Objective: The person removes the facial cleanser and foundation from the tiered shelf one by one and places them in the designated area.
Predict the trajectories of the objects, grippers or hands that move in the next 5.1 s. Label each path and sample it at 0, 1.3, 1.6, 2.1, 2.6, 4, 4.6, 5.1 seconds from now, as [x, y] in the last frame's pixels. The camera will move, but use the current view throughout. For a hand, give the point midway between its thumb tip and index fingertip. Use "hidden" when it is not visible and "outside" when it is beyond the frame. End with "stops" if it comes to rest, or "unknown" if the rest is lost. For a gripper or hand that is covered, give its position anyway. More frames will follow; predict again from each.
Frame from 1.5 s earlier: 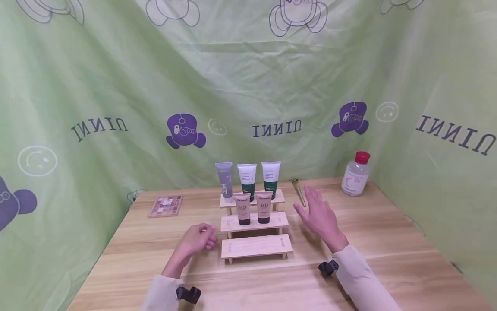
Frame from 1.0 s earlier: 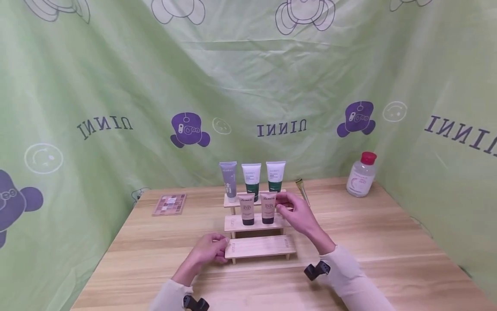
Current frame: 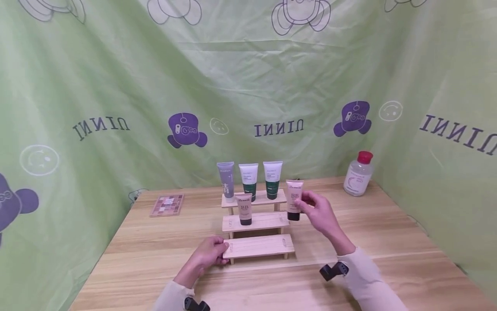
pink BB cream tube with black cap: [294, 200] [302, 236] stops
pink BB cream tube with black cap: [245, 209] [245, 209] [245, 209] [245, 209] [245, 209] [309, 200] [317, 227] [317, 232]
right hand: [296, 200] [304, 233] [304, 233] [303, 213] [249, 210] [311, 202] [320, 229] [320, 234]

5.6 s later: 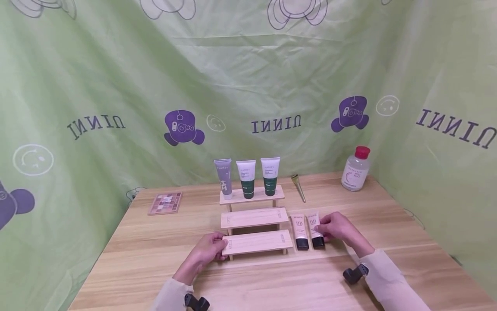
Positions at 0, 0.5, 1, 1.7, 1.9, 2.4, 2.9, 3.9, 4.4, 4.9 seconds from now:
white and green cleanser tube: [270, 176] [270, 176] [270, 176] [270, 176] [270, 177] [284, 176] [317, 184] [334, 220] [333, 225] [332, 227]
right hand: [318, 231] [320, 232] [297, 190] [271, 177] [272, 177] [286, 177] [320, 185] [337, 221] [337, 227] [337, 229]

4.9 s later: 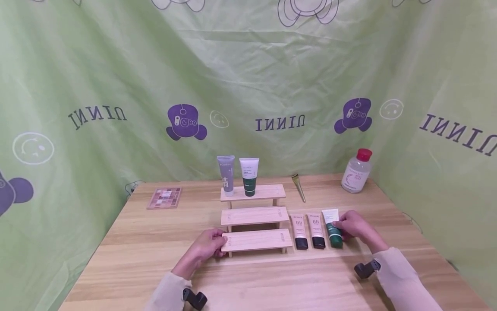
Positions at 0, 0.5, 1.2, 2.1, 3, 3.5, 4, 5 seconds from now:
white and green cleanser tube: [249, 176] [249, 176] [249, 176] [249, 176] [250, 178] [266, 177] [309, 182] [349, 210]
right hand: [337, 230] [339, 229] [331, 194] [257, 176] [249, 179] [265, 177] [308, 183] [351, 209]

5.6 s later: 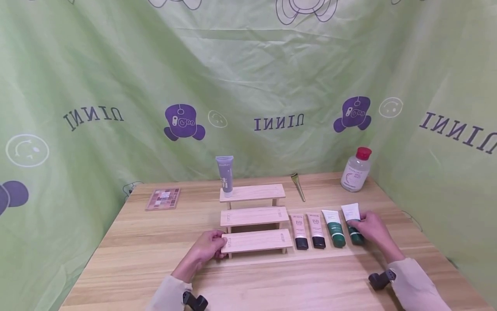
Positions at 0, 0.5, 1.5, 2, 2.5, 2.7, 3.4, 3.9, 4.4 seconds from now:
lavender-gray cosmetic tube: [225, 174] [225, 174] [225, 174] [225, 174] [225, 174] [225, 174] [225, 174] [233, 172] [276, 170]
right hand: [355, 224] [354, 225] [356, 231] [356, 206] [265, 171] [244, 169] [222, 182] [230, 179] [275, 178]

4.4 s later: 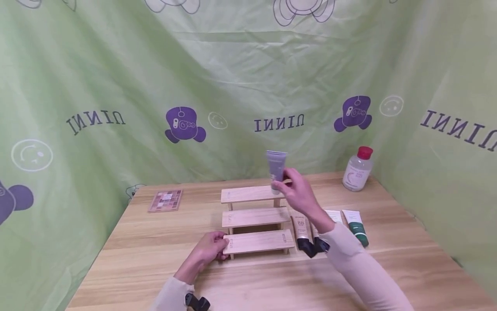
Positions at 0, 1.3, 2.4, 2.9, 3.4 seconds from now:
lavender-gray cosmetic tube: [276, 171] [362, 201] [373, 224] stops
right hand: [275, 179] [363, 207] [379, 224] stops

